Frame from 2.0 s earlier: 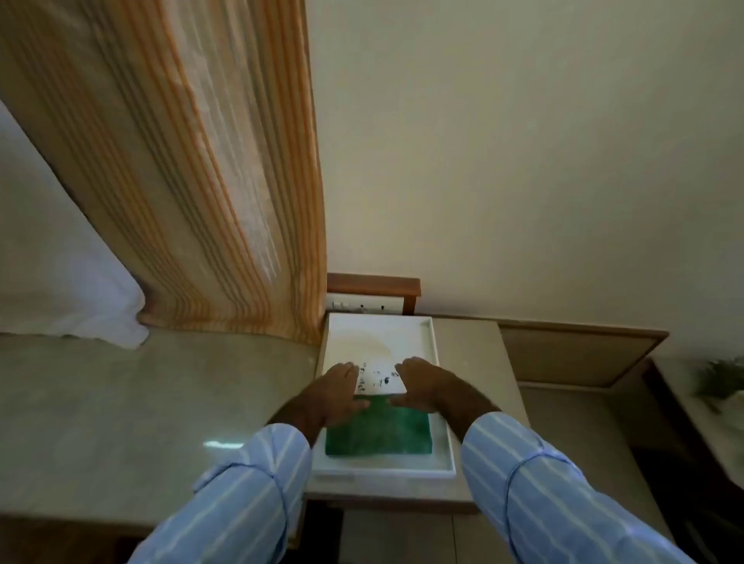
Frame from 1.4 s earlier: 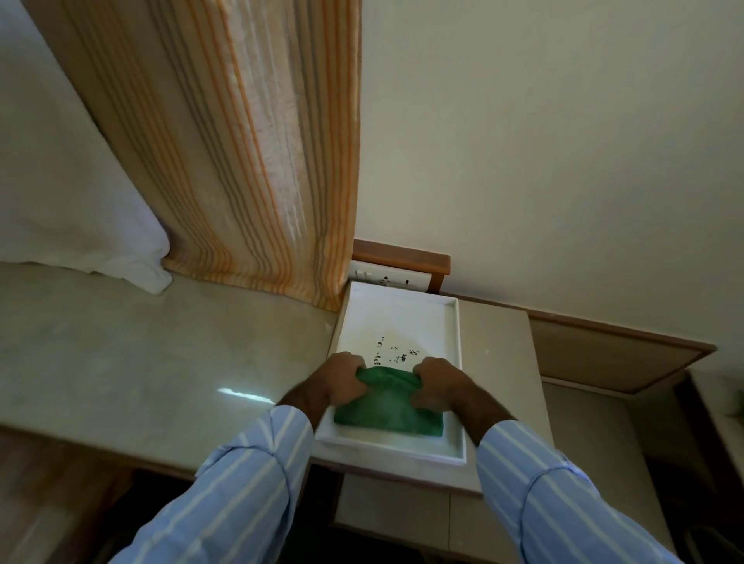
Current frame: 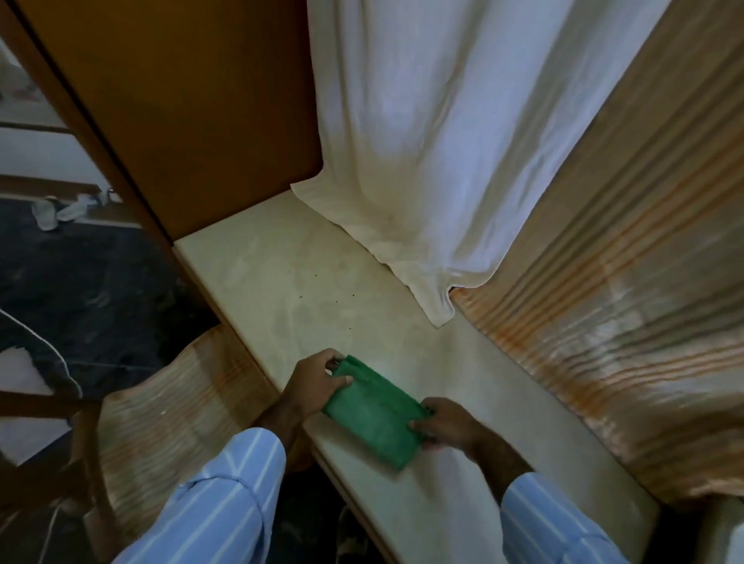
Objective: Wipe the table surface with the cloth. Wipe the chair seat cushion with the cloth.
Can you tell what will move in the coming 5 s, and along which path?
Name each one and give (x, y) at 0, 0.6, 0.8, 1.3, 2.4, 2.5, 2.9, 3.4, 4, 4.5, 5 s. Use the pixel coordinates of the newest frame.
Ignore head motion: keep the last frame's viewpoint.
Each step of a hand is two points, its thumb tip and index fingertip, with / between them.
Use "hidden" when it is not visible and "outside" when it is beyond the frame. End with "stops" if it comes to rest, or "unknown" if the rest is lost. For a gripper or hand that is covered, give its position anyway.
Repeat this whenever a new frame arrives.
green folded cloth: (375, 412) (375, 384) (369, 372) (314, 263) (317, 354) (306, 351) (305, 285) (323, 330) (303, 337) (175, 396) (167, 426)
left hand: (351, 381)/(345, 366) (391, 387)/(373, 360) (382, 375)/(369, 346) (322, 259)/(309, 245) (325, 355)/(326, 332) (314, 352)/(313, 329) (317, 283)/(299, 270) (315, 306)/(307, 292) (282, 323)/(278, 315) (146, 417)/(137, 407) (137, 445)/(131, 442)
right hand: (412, 427)/(417, 425) (399, 343)/(398, 327) (400, 341)/(398, 323) (398, 342)/(398, 322) (400, 345)/(399, 320) (400, 344)/(399, 320) (399, 344)/(398, 320) (375, 344)/(383, 327) (307, 348)/(317, 344) (200, 394)/(202, 380) (197, 418)/(199, 400)

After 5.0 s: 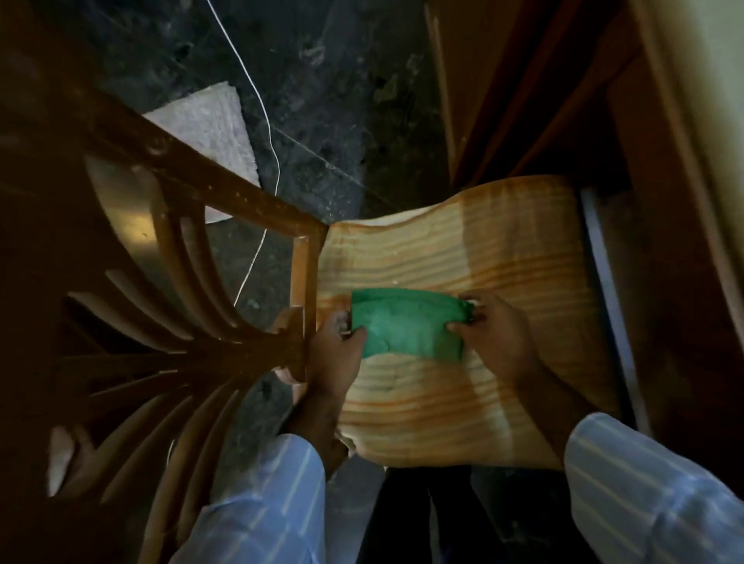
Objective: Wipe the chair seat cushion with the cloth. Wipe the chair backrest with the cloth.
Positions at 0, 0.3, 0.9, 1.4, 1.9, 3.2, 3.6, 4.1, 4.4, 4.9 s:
green folded cloth: (409, 323) (395, 252) (391, 235) (429, 406) (360, 257) (407, 240) (403, 330) (404, 332) (406, 332) (363, 263)
left hand: (365, 329)/(359, 320) (352, 267)/(340, 257) (391, 259)/(391, 223) (428, 439)/(431, 399) (351, 273)/(348, 265) (410, 264)/(405, 237) (418, 363)/(409, 332) (383, 345)/(341, 331) (384, 341)/(371, 337) (311, 272)/(297, 266)
right hand: (451, 333)/(459, 303) (436, 250)/(449, 224) (454, 269)/(457, 237) (455, 269)/(458, 237) (455, 269)/(458, 237) (458, 268)/(461, 241) (458, 268)/(459, 237) (436, 297)/(448, 293) (431, 335)/(439, 318) (403, 254)/(401, 245)

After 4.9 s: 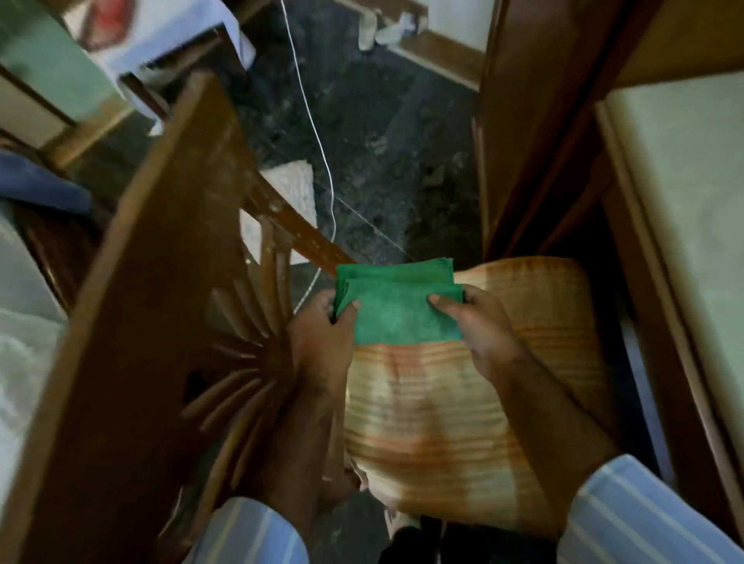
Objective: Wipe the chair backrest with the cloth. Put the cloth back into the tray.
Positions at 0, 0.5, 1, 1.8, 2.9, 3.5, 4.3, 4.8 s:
green folded cloth: (398, 302) (258, 244) (221, 209) (296, 211) (249, 180) (254, 185) (492, 311) hidden
left hand: (359, 302)/(348, 297) (214, 201)/(208, 168) (129, 239)/(91, 172) (201, 184)/(158, 114) (214, 186)/(167, 119) (210, 161)/(199, 141) (388, 289)/(399, 270) unknown
right hand: (430, 300)/(429, 294) (331, 267)/(343, 256) (168, 275)/(211, 209) (248, 215)/(291, 199) (189, 232)/(220, 182) (257, 226)/(286, 193) (600, 307)/(568, 271) unknown

